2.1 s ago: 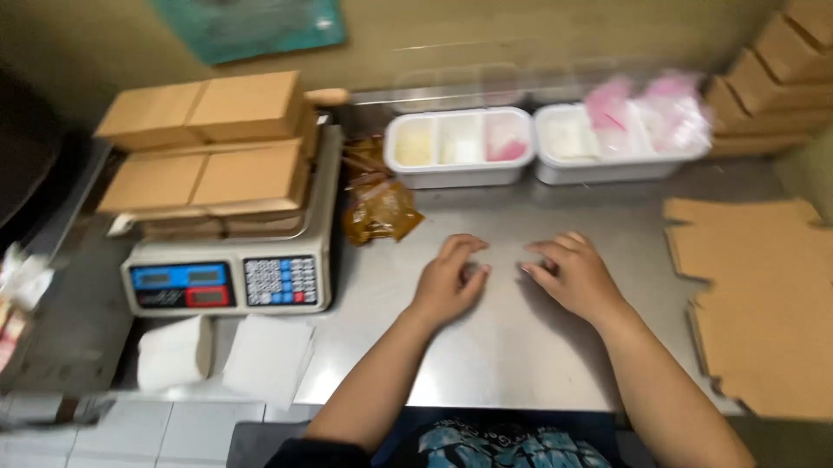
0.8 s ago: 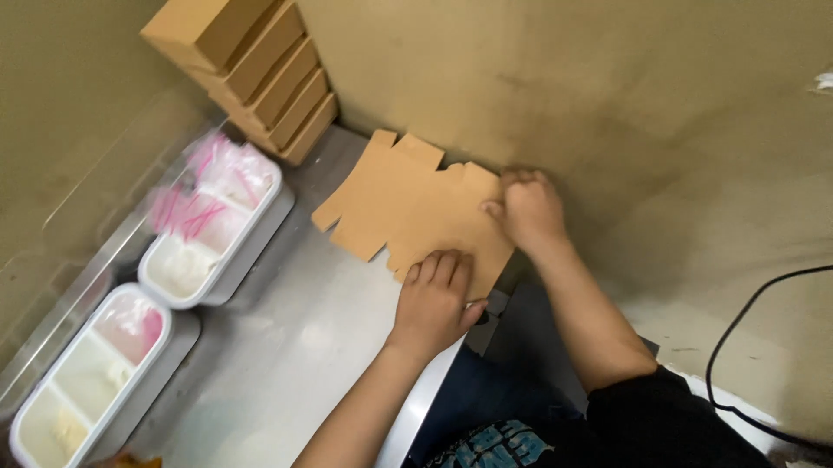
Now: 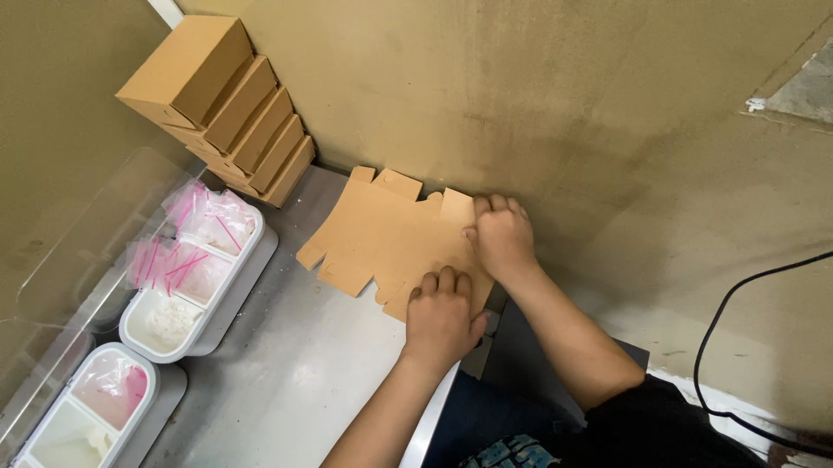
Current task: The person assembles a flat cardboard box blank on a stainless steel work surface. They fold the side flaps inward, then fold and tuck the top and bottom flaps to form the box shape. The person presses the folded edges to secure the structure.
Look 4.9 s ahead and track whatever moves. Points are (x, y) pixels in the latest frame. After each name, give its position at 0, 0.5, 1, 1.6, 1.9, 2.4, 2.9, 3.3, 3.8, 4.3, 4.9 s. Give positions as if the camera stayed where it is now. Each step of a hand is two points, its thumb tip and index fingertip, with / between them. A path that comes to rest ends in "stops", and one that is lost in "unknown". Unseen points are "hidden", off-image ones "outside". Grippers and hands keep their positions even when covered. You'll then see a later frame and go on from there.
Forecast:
flat brown cardboard box blank: (393, 242) (396, 246) (379, 253) outside outside outside outside outside outside outside outside
left hand: (483, 316)/(462, 281) (485, 317)/(460, 281) (441, 299)/(413, 263) outside outside outside outside outside outside stops
right hand: (471, 233)/(482, 203) (479, 221)/(485, 192) (449, 211)/(450, 210) outside outside outside outside outside outside outside/(294, 446) outside

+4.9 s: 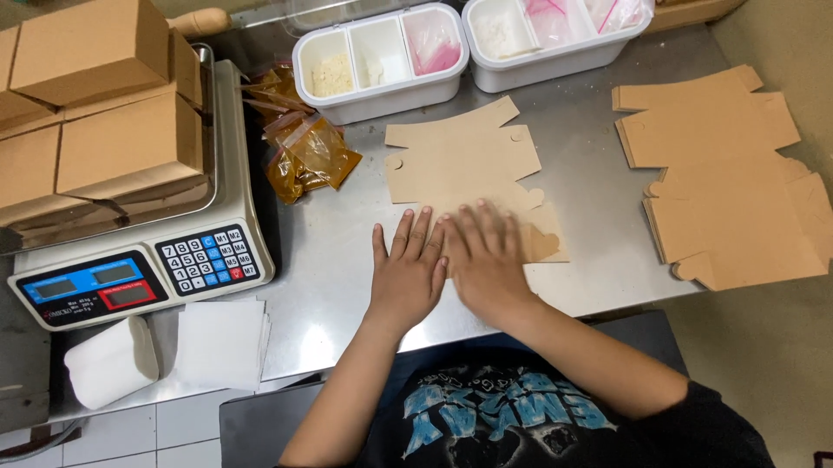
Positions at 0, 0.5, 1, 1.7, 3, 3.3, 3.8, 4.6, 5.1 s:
flat brown cardboard box blank: (467, 199) (468, 198) (469, 199) (470, 199) (468, 236) (469, 231) (468, 211) stops
right hand: (459, 265)/(446, 223) (491, 253)/(483, 202) (542, 240)/(537, 192) (522, 249)/(517, 195) (545, 273)/(545, 273) (531, 230)/(530, 221) (511, 209)/(505, 165) (531, 233)/(545, 197) (440, 252)/(438, 211)

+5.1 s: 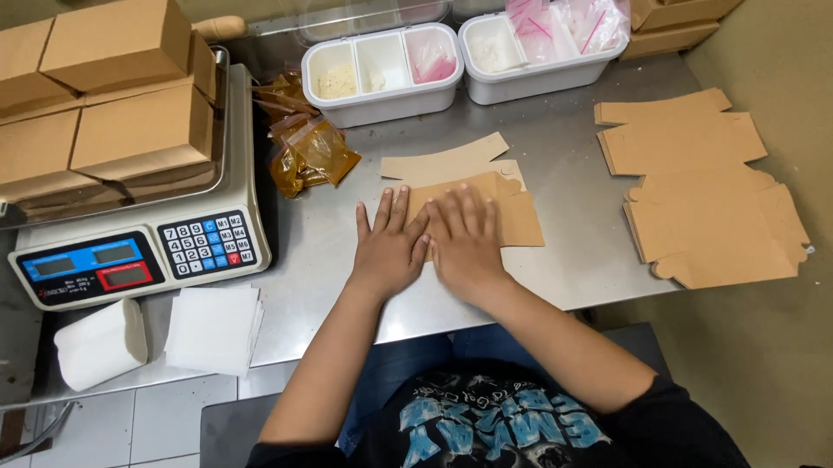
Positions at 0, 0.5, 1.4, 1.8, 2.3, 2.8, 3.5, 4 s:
right hand: (432, 242)/(432, 204) (495, 225)/(510, 184) (435, 240)/(438, 201) (532, 228)/(553, 193) (439, 244)/(441, 206) (537, 224)/(555, 191) (447, 228)/(457, 183) (450, 259)/(449, 200)

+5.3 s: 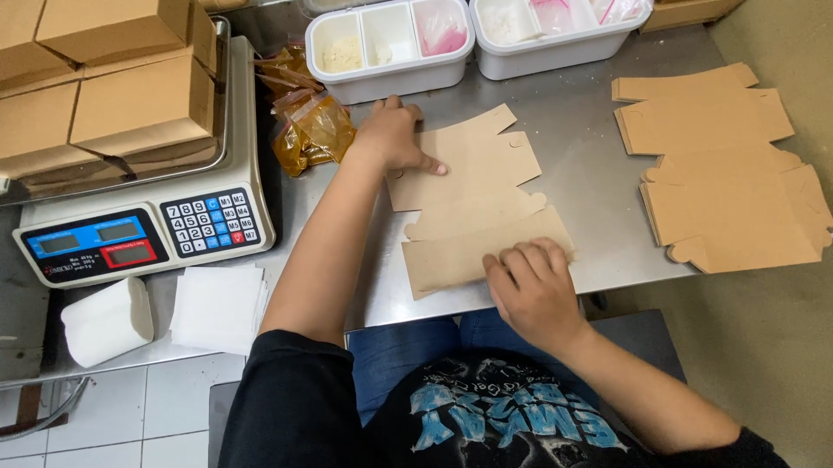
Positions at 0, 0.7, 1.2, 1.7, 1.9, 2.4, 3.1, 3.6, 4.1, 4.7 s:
flat brown cardboard box blank: (471, 205) (476, 209) (473, 205) (470, 191) (471, 183) (477, 208) (473, 213) stops
left hand: (440, 169)/(418, 120) (444, 170)/(423, 117) (452, 144)/(422, 132) (443, 137)/(423, 120) (439, 138)/(424, 118) (443, 208)/(444, 209) (460, 243)/(461, 216) stops
right hand: (494, 267)/(484, 262) (445, 298)/(460, 226) (438, 284)/(456, 213) (433, 270)/(450, 196) (429, 254)/(448, 185) (465, 271)/(484, 215) (434, 165)/(447, 124) (418, 160)/(435, 114) (495, 129)/(527, 92) (497, 140)/(529, 103)

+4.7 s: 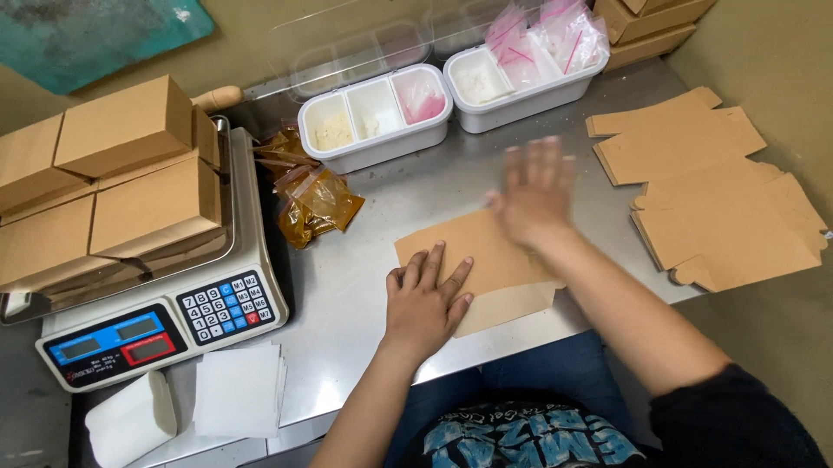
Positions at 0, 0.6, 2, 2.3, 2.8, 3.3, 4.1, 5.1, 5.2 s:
right hand: (489, 193)/(514, 155) (500, 193)/(520, 152) (488, 194)/(503, 150) (405, 230)/(405, 191) (498, 189)/(511, 151) (476, 203)/(480, 170) (512, 189)/(521, 155) (552, 175)/(557, 132) (552, 165)/(554, 137)

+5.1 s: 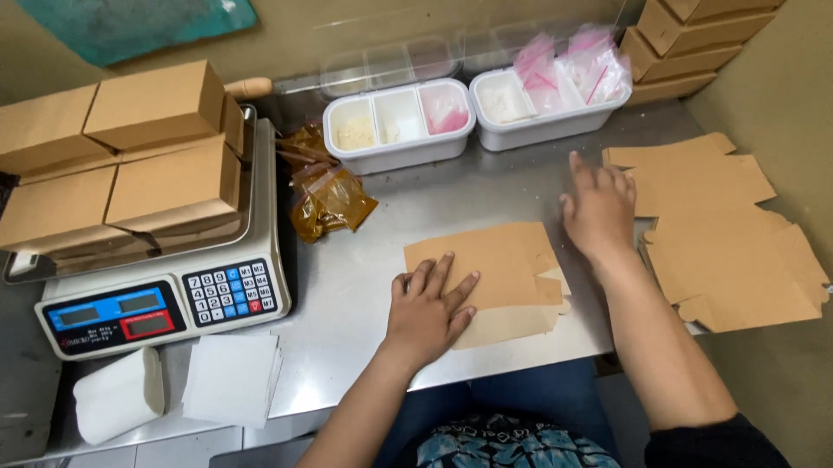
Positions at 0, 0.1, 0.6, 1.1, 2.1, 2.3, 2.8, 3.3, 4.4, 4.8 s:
flat brown cardboard box blank: (484, 282) (484, 280) (484, 282) (483, 283) (481, 264) (476, 241) (481, 257) (488, 273) stops
left hand: (473, 309)/(474, 278) (474, 309)/(473, 278) (475, 316)/(472, 274) (455, 316)/(470, 284) (449, 225)/(460, 201) (432, 178)/(438, 162) (428, 195)/(430, 192) (455, 245)/(443, 216) (444, 245)/(440, 217) (444, 245)/(440, 216)
right hand: (568, 199)/(577, 158) (568, 189)/(573, 162) (564, 196)/(562, 169) (555, 201)/(554, 179) (584, 177)/(558, 176) (586, 175)/(563, 173) (568, 183)/(548, 181) (471, 240)/(461, 213) (488, 214)/(512, 176) (453, 227)/(454, 187)

